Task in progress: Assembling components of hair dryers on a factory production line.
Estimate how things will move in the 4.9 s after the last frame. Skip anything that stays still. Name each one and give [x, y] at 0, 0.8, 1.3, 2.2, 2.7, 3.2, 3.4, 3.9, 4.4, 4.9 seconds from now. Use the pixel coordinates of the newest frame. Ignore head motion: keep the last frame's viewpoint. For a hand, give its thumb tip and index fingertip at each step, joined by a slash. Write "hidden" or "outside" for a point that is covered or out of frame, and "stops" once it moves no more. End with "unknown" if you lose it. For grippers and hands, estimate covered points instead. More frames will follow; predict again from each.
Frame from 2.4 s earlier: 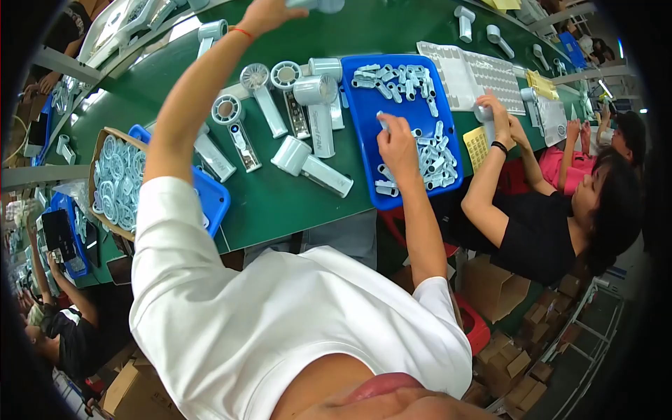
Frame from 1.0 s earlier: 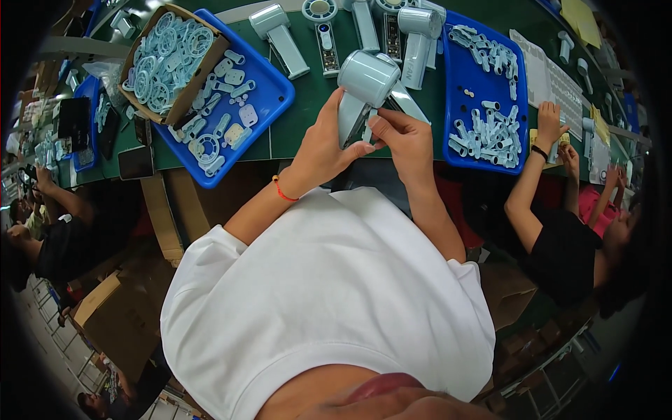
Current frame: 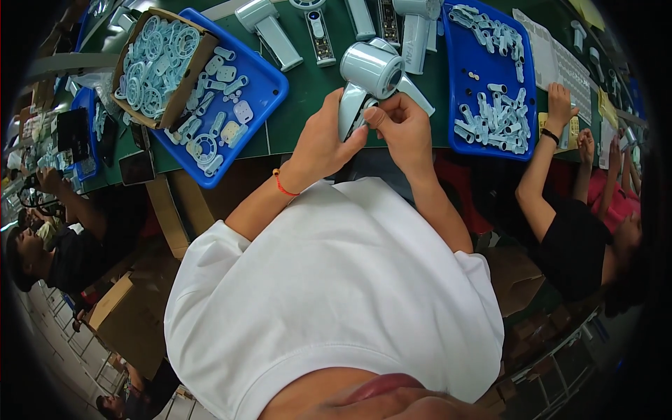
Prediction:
light blue handheld dryer body: [365, 84] [348, 125] [324, 118] [325, 119] [331, 116] [343, 94] [339, 95] [358, 107] [351, 122] [350, 123]
left hand: [366, 132]/[346, 93] [344, 187]/[357, 189] [328, 135]/[329, 107] [327, 127]/[331, 107] [328, 128]/[334, 103] [355, 129]/[354, 105] [341, 128]/[342, 106] [333, 134]/[339, 97] [343, 141]/[341, 112] [342, 140]/[339, 112]
right hand: [363, 109]/[376, 115] [332, 127]/[339, 103] [347, 135]/[339, 101] [353, 133]/[341, 105] [353, 137]/[348, 106] [351, 141]/[371, 96] [346, 144]/[366, 94] [359, 149]/[355, 125] [356, 136]/[347, 109] [359, 133]/[348, 109]

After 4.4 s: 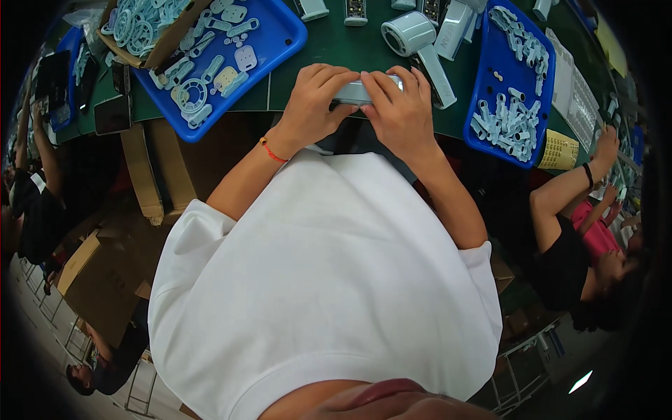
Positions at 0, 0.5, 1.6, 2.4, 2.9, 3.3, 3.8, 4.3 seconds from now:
light blue handheld dryer body: [365, 90] [364, 90] [362, 94] [361, 67] [352, 73] [358, 70] [405, 121] [398, 124]
left hand: [351, 108]/[357, 77] [350, 107]/[356, 76] [352, 110]/[356, 82] [348, 100]/[359, 84] [343, 113]/[351, 92] [337, 97]/[344, 94] outside outside
right hand: [367, 106]/[364, 75] [370, 104]/[366, 75] [372, 108]/[364, 79] [378, 108]/[374, 63] [370, 113]/[368, 67] [346, 120]/[362, 69] [359, 105]/[382, 92] [355, 108]/[379, 86]

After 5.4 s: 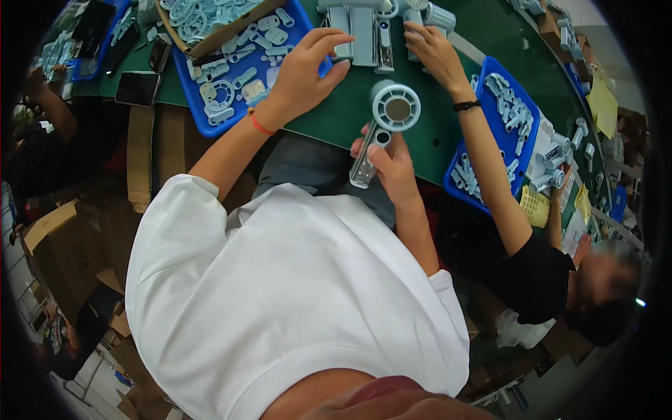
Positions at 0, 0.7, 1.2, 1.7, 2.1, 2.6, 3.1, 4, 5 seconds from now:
light blue handheld dryer body: [385, 128] [377, 118] [378, 123] [384, 126] [391, 131] [414, 149] [374, 114] [364, 132] [360, 133]
left hand: [339, 68]/[353, 36] [365, 162]/[361, 107] [367, 157]/[365, 119] [369, 161]/[373, 125] [369, 166]/[378, 120] [341, 131]/[349, 125] [327, 137]/[338, 131] [362, 152]/[368, 143] [356, 154]/[359, 155]
right hand: [369, 145]/[369, 125] [382, 138]/[378, 135] [383, 132]/[373, 131] [379, 144]/[377, 125] [373, 150]/[369, 124] [379, 137]/[392, 127] [358, 130]/[379, 109] [381, 154]/[385, 154] [375, 155]/[390, 142]

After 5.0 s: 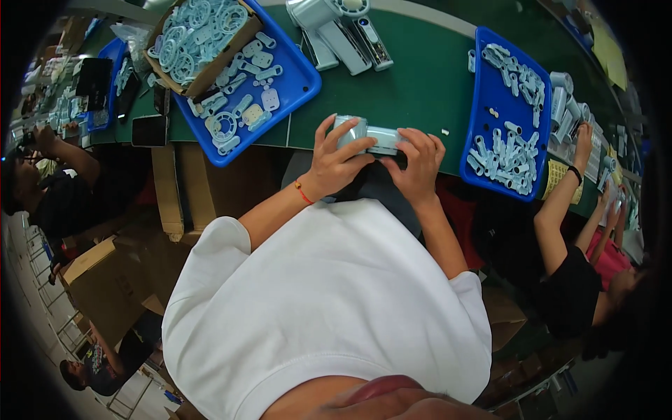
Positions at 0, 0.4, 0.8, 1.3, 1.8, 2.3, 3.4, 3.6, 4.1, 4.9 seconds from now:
light blue handheld dryer body: [365, 136] [423, 125] [414, 170] [445, 118] [425, 109] [388, 131] [388, 128] [387, 128] [385, 128] [389, 87]
light blue handheld dryer body: hidden outside outside [434, 18] [420, 32] stops
left hand: [366, 159]/[368, 159] [379, 90]/[381, 76] [448, 2]/outside [430, 50]/[449, 49] [410, 141]/[402, 90] [374, 144]/[383, 117] [373, 140]/[381, 115] [374, 139]/[382, 115] [377, 139]/[382, 115] [381, 114]/[386, 108]
right hand: [386, 156]/[396, 141] [402, 149]/[417, 124] [386, 166]/[406, 144] [428, 145]/[419, 115] [424, 129]/[408, 98] [386, 147]/[388, 111] [390, 142]/[390, 114] [390, 141]/[390, 114] [390, 141]/[388, 115] [423, 121]/[428, 99]

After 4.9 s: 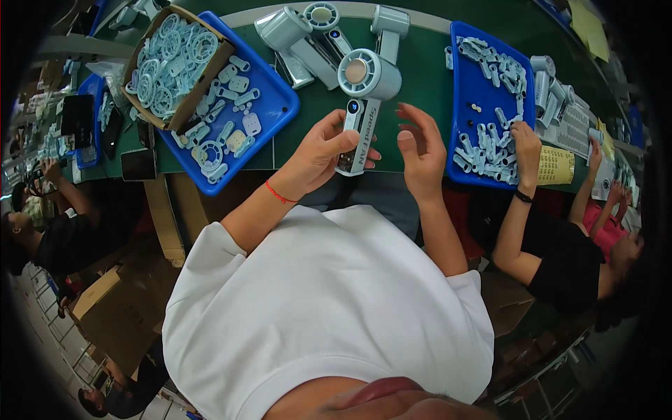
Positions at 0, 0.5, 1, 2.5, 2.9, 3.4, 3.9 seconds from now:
light blue handheld dryer body: [363, 101] outside outside outside outside hidden hidden
light blue handheld dryer body: hidden outside outside [429, 29] stops
light blue handheld dryer body: hidden outside outside hidden [334, 107] [396, 102] [393, 107]
small light blue oblong switch cover: hidden hidden hidden [449, 126] [409, 123] [395, 132] [390, 136]
left hand: [358, 132]/[364, 121] outside outside outside [343, 149]/[347, 103] [393, 154]/[379, 87] [388, 156]/[374, 98]
right hand: [401, 130]/[405, 105] [454, 143]/[453, 134] [476, 71]/[483, 60] [445, 131]/[447, 112] [414, 128]/[412, 111] [396, 136]/[403, 124] [394, 135]/[399, 127]

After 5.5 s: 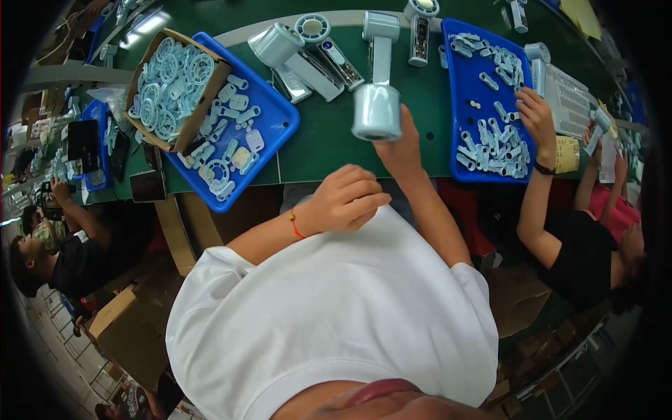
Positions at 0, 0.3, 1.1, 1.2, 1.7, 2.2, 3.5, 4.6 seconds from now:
light blue handheld dryer body: [377, 113] [357, 133] [359, 137] [358, 136] [362, 136] [365, 137] [381, 128] outside
left hand: [371, 194]/[386, 191] [365, 156]/[373, 126] [361, 152]/[370, 129] [362, 153]/[370, 129] [366, 151]/[372, 128] [370, 153]/[370, 132] [379, 160]/[384, 135] outside
right hand: [385, 128]/[388, 104] [382, 158]/[378, 124] [374, 154]/[380, 127] [374, 156]/[378, 127] [377, 155]/[379, 126] [382, 156]/[380, 133] [379, 182]/[415, 137] [435, 5]/outside

